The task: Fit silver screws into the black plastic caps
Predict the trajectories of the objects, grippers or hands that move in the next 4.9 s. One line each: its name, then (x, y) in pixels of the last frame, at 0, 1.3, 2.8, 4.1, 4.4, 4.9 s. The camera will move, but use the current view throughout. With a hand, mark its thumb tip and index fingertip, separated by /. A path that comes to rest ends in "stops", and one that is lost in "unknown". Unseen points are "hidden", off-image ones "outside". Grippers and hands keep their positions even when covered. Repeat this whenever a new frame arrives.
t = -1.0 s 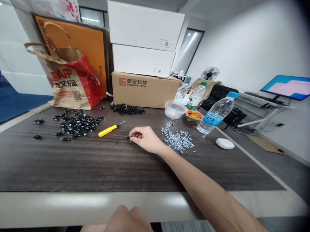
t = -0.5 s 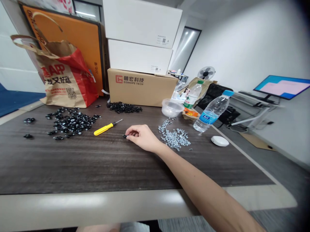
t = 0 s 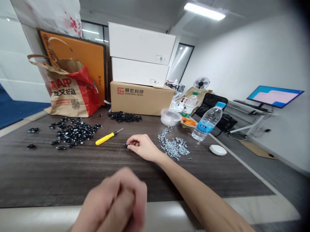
black plastic cap with silver screw: (126, 146) (126, 140) stops
right hand: (129, 146)/(127, 146) (129, 140)/(125, 140) (127, 140)/(127, 141) (127, 139)/(125, 137) stops

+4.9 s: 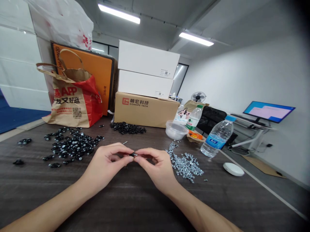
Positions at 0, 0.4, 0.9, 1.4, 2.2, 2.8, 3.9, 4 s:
right hand: (135, 157)/(133, 155) (136, 157)/(134, 157) (136, 157)/(132, 156) (135, 158)/(135, 154) (134, 159)/(136, 154) (135, 157)/(135, 155) (136, 159)/(135, 163) (137, 159)/(135, 165)

